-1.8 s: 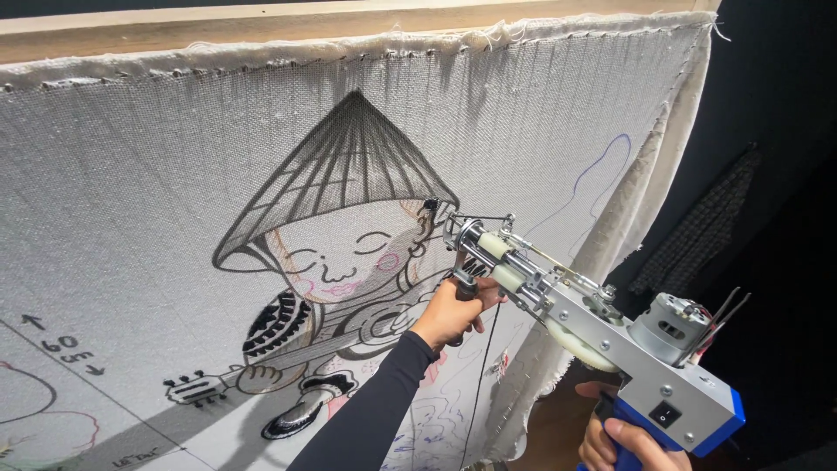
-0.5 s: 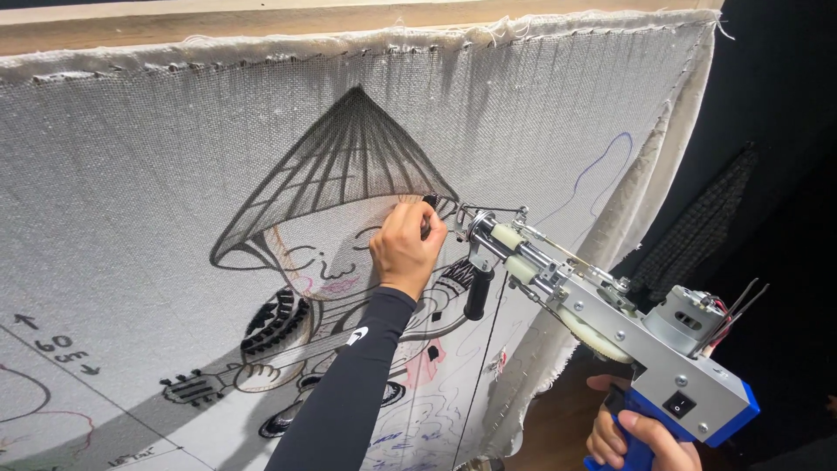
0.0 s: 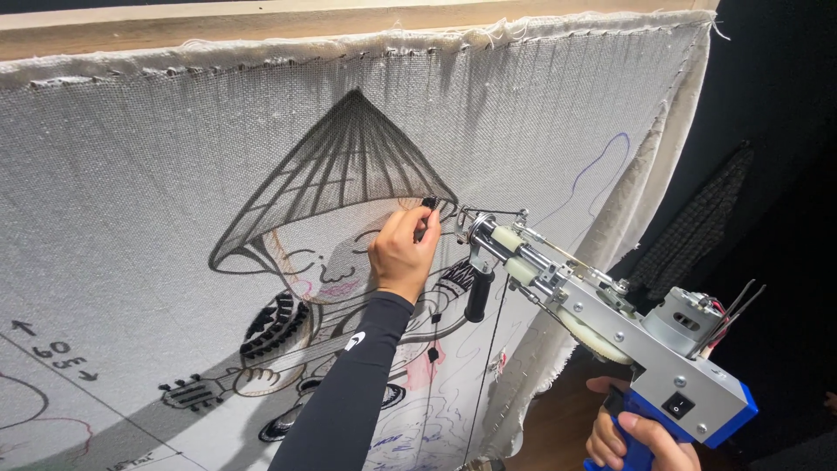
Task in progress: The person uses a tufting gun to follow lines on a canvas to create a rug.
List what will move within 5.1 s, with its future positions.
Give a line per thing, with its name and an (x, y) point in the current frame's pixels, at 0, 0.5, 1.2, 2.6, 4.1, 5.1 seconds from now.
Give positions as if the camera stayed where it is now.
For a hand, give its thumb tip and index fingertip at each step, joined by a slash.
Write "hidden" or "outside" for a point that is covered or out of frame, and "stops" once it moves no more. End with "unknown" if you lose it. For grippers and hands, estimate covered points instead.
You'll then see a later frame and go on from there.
right hand: (631, 417)/(598, 383) (632, 418)/(600, 382) (632, 416)/(601, 382) (638, 421)/(605, 385) (650, 415)/(607, 383) (641, 414)/(606, 381)

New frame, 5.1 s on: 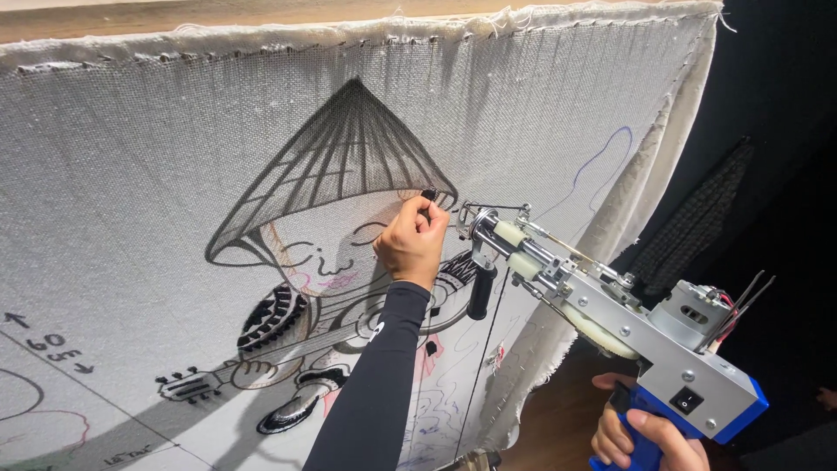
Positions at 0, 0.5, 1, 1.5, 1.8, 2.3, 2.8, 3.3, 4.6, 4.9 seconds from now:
silver and blue tufting gun: (623, 328) (620, 328) (623, 332) (607, 331) (607, 330) (605, 330) (598, 327) (571, 316) (547, 300) (549, 299)
left hand: (431, 207)/(426, 214) (444, 234)/(430, 246) (437, 260)/(423, 265) (507, 300)/(497, 277) (502, 292)/(498, 281) (501, 290)/(496, 280) (498, 288)/(492, 279) (479, 276)/(473, 268) (459, 259)/(456, 253) (459, 258)/(456, 252)
right hand: (639, 412)/(604, 378) (638, 416)/(602, 381) (638, 420)/(602, 384) (626, 419)/(593, 382) (623, 418)/(591, 383) (621, 416)/(592, 382) (611, 411)/(584, 380) (579, 399)/(558, 369) (548, 373)/(531, 359) (552, 376)/(536, 361)

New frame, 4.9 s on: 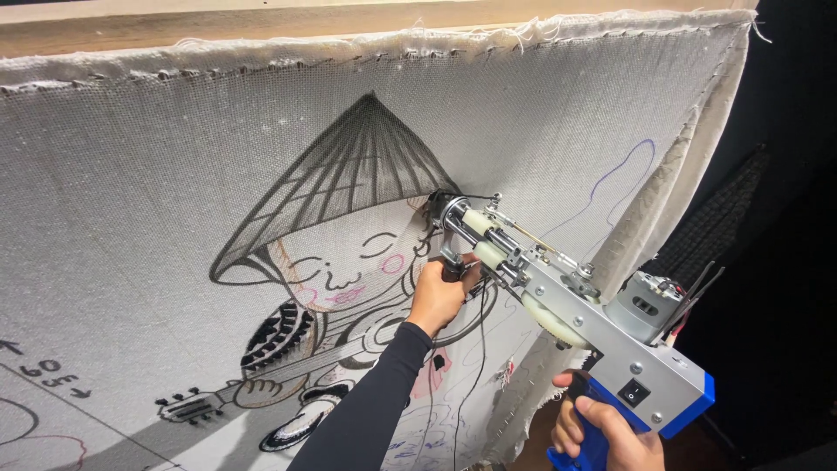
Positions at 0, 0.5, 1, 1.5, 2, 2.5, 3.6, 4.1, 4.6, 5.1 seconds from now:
silver and blue tufting gun: (578, 319) (582, 323) (617, 349) (646, 372) (636, 365) (629, 360) (578, 317) (589, 325) (639, 359) (630, 355)
left hand: (480, 271)/(476, 263) (481, 270)/(479, 264) (498, 295)/(493, 271) (523, 304)/(516, 294) (522, 309)/(516, 305) (516, 310)/(511, 300) (489, 275)/(488, 270) (490, 270)/(483, 265) (518, 297)/(516, 294) (519, 302)/(516, 299)
right hand: (583, 405)/(564, 386) (585, 410)/(566, 390) (639, 437)/(596, 394) (669, 469)/(621, 410) (659, 465)/(618, 417) (653, 460)/(612, 412) (585, 404)/(567, 385) (594, 412)/(573, 387) (656, 453)/(607, 400) (650, 446)/(606, 397)

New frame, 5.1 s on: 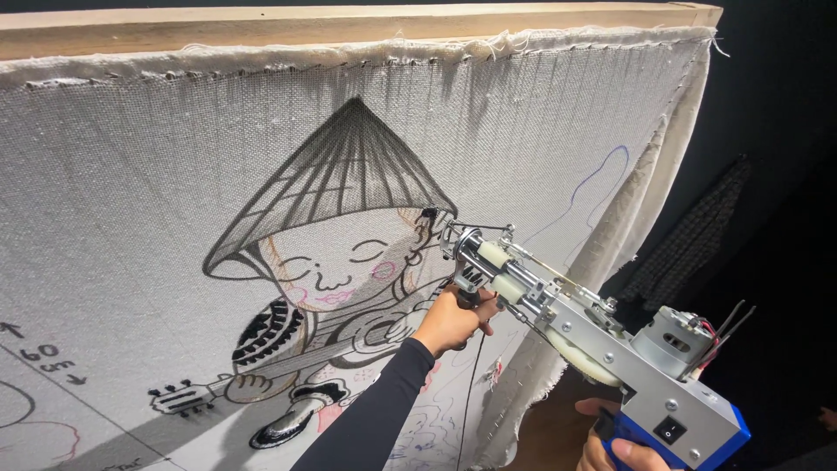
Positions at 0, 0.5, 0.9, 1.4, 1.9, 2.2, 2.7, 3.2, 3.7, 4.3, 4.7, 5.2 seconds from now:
silver and blue tufting gun: (605, 356) (598, 348) (597, 349) (568, 329) (552, 314) (550, 314) (551, 312) (554, 310) (566, 319) (635, 357) (644, 352) (650, 349)
left hand: (499, 305)/(498, 303) (497, 306)/(492, 299) (497, 306)/(491, 298) (481, 286)/(476, 280) (468, 272)/(469, 266) (468, 269)/(469, 267) (473, 265)/(466, 265) (468, 268)/(466, 262) (476, 272)/(469, 261) (519, 294)/(516, 291) (441, 229)/(457, 228) (453, 239)/(459, 241)
right hand: (624, 444)/(585, 398) (617, 436)/(581, 403) (616, 434)/(583, 402) (578, 415)/(551, 383) (557, 396)/(537, 378) (555, 392)/(537, 376) (554, 389)/(537, 372) (556, 389)/(538, 371) (572, 401)/(549, 374) (646, 448)/(602, 397) (657, 439)/(614, 393) (662, 436)/(619, 388)

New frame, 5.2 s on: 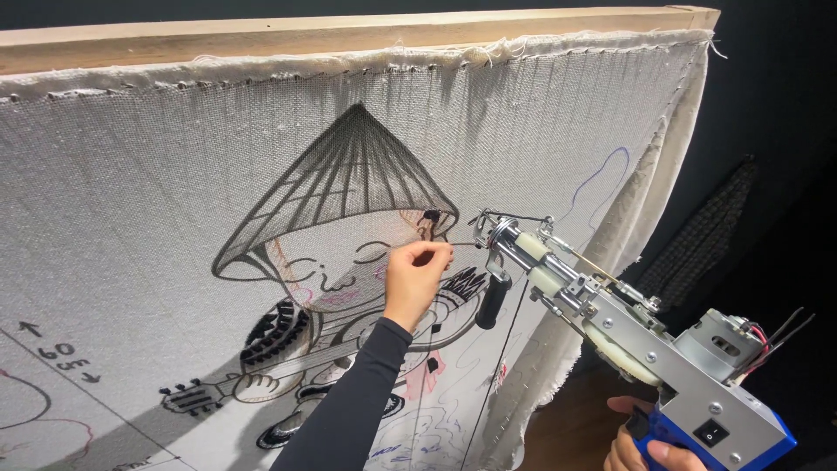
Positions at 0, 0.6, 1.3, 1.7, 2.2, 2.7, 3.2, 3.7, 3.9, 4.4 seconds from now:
silver and blue tufting gun: (646, 355) (647, 357) (644, 357) (643, 356) (642, 356) (644, 356) (641, 355) (641, 358) (636, 358) (622, 366)
left hand: (446, 246)/(453, 248) (436, 226)/(432, 226) (437, 226)/(433, 223) (436, 228)/(431, 230) (439, 228)/(434, 224) (434, 229)/(430, 232) (442, 244)/(429, 230) (425, 277)/(417, 266) (431, 272)/(417, 247) (418, 315)/(425, 285)
right hand: (659, 443)/(616, 395) (657, 445)/(618, 400) (657, 445)/(614, 400) (656, 440)/(616, 400) (658, 441)/(617, 400) (658, 441)/(619, 399) (657, 440)/(616, 396) (656, 447)/(616, 404) (656, 446)/(615, 403) (641, 455)/(597, 412)

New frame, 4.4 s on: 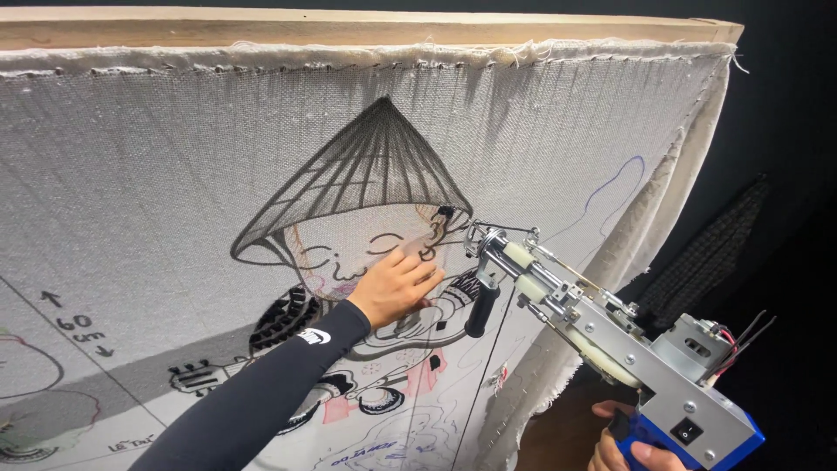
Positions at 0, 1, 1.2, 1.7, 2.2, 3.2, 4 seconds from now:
silver and blue tufting gun: (628, 357) (623, 353) (622, 354) (611, 345) (606, 339) (602, 336) (554, 322)
left hand: (431, 300)/(439, 271) (416, 288)/(422, 277) (432, 316)/(420, 307) (505, 310)/(504, 287) (504, 298)/(505, 288) (500, 292)/(502, 287) (476, 274)/(475, 282)
right hand: (643, 442)/(601, 401) (642, 441)/(604, 403) (642, 442)/(603, 404) (626, 435)/(589, 399) (621, 431)/(586, 395) (617, 426)/(580, 391) (552, 396)/(538, 371)

